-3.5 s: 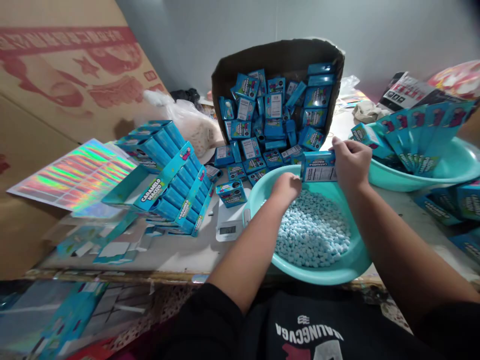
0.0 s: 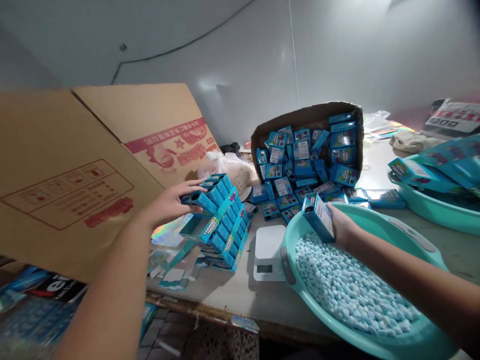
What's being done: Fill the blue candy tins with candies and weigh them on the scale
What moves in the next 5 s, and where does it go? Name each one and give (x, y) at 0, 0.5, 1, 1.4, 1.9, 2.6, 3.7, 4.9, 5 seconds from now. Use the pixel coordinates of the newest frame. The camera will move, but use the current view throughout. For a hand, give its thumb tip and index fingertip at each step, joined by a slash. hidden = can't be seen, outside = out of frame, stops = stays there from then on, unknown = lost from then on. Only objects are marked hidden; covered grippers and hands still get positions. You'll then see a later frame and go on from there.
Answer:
blue candy tin: (319, 218) (305, 220) (290, 223) (265, 224) (264, 226) (264, 226) (271, 218) (264, 228) (264, 228)
left hand: (207, 207)/(207, 191) (217, 203)/(203, 175) (316, 243)/(271, 202) (280, 236)/(263, 206) (244, 218)/(254, 210) (247, 218)/(253, 209) (283, 230)/(267, 206) (252, 219)/(249, 205) (256, 220)/(251, 206)

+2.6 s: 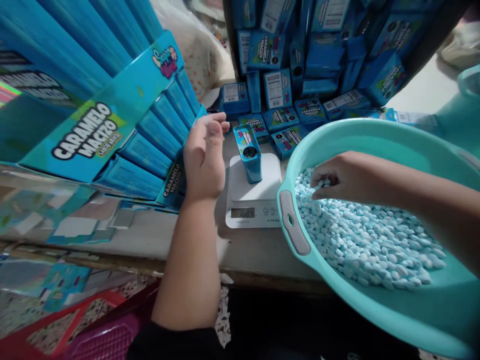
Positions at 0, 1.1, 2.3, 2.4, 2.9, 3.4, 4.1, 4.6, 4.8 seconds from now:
blue candy tin: (248, 153) (268, 135) (246, 156) (246, 156) (272, 143) (276, 144) (294, 139) (290, 137) (308, 141)
left hand: (212, 126)/(226, 114) (287, 161)/(264, 104) (226, 131)/(216, 108) (235, 136)/(221, 111) (269, 156)/(264, 107) (273, 157)/(302, 154) (277, 166)/(297, 138) (282, 149)/(283, 127) (284, 160)/(308, 146)

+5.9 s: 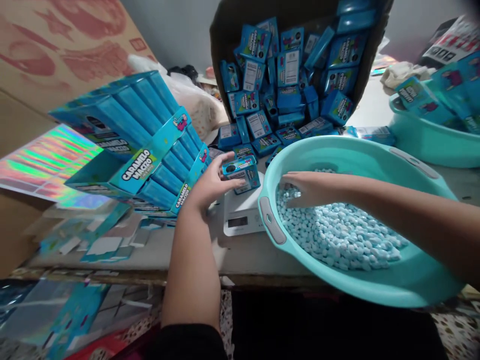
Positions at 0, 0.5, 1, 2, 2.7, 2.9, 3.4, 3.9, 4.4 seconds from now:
blue candy tin: (241, 174) (242, 176) (242, 176) (242, 176) (242, 176) (242, 176) (242, 176) (241, 177) (234, 184)
left hand: (244, 181)/(236, 155) (210, 145)/(223, 146) (231, 160)/(231, 150) unknown
right hand: (288, 204)/(279, 190) (299, 220)/(295, 206) (301, 204)/(298, 200) (212, 158)/(219, 158) (224, 168)/(220, 163) (226, 170)/(219, 164) (290, 313)/(243, 308) (331, 291)/(295, 270) (329, 291)/(296, 277)

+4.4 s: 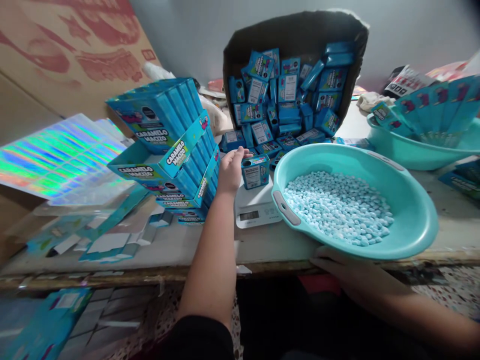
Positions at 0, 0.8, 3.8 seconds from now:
left hand: (244, 145)/(249, 152) (232, 144)/(248, 156) (223, 140)/(246, 153)
right hand: (335, 270)/(305, 262) (241, 158)/(237, 156) (299, 192)/(299, 194)

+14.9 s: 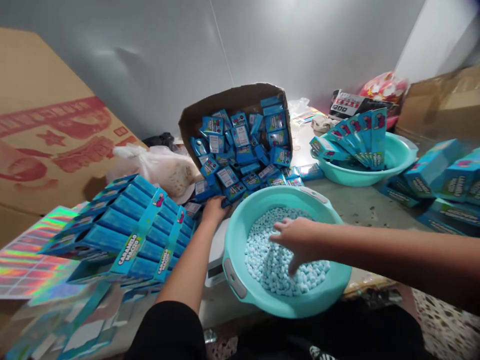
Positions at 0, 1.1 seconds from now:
left hand: (231, 201)/(227, 196) (207, 203)/(224, 200)
right hand: (295, 267)/(273, 242) (258, 217)/(259, 224)

